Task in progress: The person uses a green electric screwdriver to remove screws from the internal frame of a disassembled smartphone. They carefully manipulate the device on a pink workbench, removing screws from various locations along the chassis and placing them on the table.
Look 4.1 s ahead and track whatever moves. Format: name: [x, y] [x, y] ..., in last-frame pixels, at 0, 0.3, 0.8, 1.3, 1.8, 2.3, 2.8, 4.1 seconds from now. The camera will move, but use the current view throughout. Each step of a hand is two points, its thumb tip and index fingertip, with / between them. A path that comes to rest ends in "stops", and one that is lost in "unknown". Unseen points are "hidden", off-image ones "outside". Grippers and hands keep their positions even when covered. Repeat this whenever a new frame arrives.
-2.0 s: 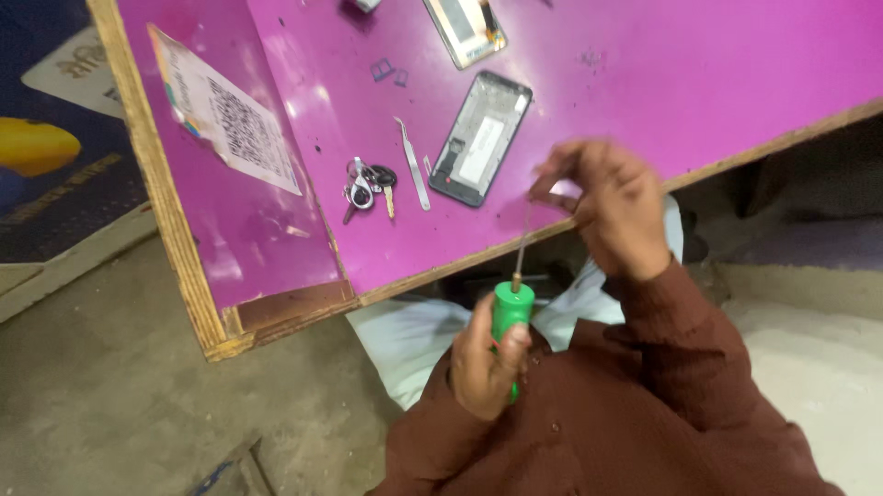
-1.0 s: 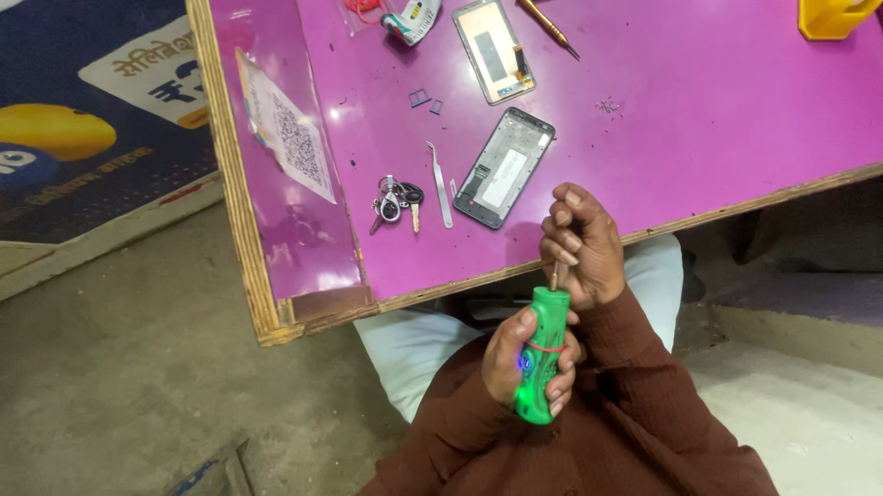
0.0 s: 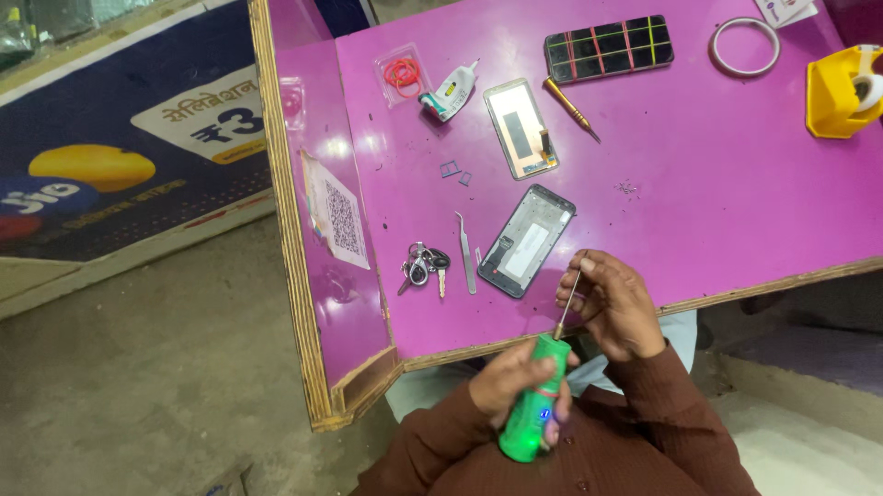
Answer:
green electric screwdriver: [544, 372] [539, 371] [502, 368] [509, 352] [539, 364] [536, 363] [517, 371] [509, 377]
left hand: [552, 362]/[564, 359] [563, 371]/[551, 367] [526, 377]/[510, 338] [525, 364]/[496, 308] [548, 369]/[547, 330] [548, 370]/[537, 327] [516, 363]/[543, 345] [491, 358]/[541, 362]
right hand: [590, 263]/[577, 264] [577, 267]/[565, 266] [578, 262]/[567, 248] [555, 263]/[538, 252] [585, 262]/[572, 258] [586, 253]/[573, 253] [567, 265]/[547, 255] [559, 269]/[552, 272]

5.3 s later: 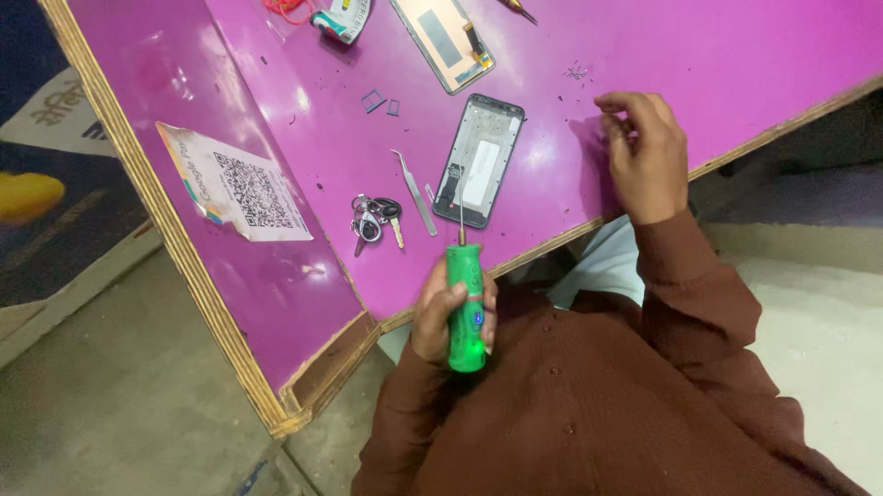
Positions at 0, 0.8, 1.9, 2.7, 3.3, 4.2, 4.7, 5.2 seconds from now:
green electric screwdriver: [465, 280] [454, 261] [464, 248] [471, 247] [447, 259] [442, 270] [446, 249] [449, 251]
smartphone chassis with black rim: [479, 160] [492, 170] [500, 177] [501, 178] [496, 180] [507, 195] [537, 192] [543, 190]
left hand: [458, 284]/[479, 250] [473, 281]/[449, 236] [470, 264]/[450, 226] [475, 261]/[459, 228] [459, 272]/[442, 243] [453, 287]/[425, 251] [442, 264]/[433, 230] [443, 268]/[437, 234]
right hand: [600, 122]/[601, 103] [529, 186]/[494, 103] [547, 179]/[495, 123] [545, 177]/[500, 131] [545, 183]/[507, 128] [531, 227]/[497, 157] [552, 229]/[532, 163] [553, 229]/[532, 164]

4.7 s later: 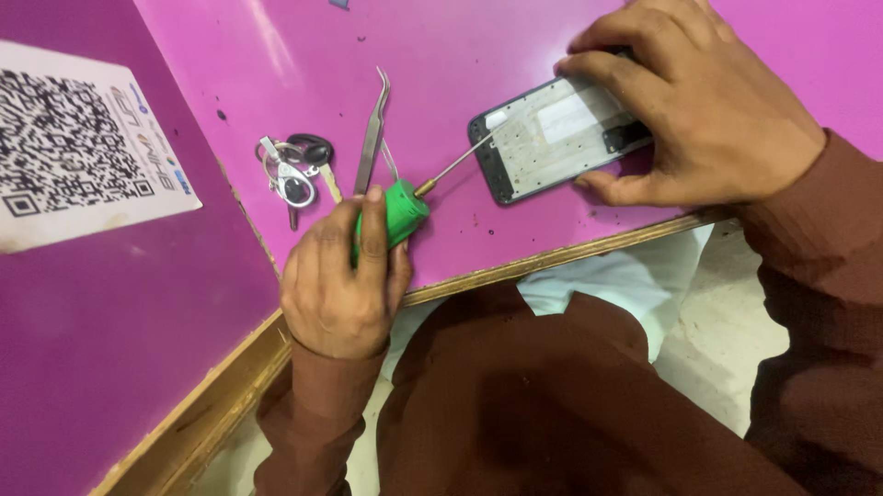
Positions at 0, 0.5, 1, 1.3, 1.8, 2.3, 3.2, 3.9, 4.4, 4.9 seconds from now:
green electric screwdriver: [396, 214] [403, 216] [403, 214] [404, 214] [406, 215] [409, 214] [415, 210] [419, 207] [414, 210] [402, 222]
left hand: [391, 234]/[371, 183] [393, 238]/[381, 188] [395, 241]/[377, 187] [397, 239]/[379, 185] [398, 240]/[383, 184] [402, 239]/[386, 182] [408, 235]/[393, 177] [412, 232]/[400, 174] [404, 236]/[392, 178] [398, 247]/[379, 193]

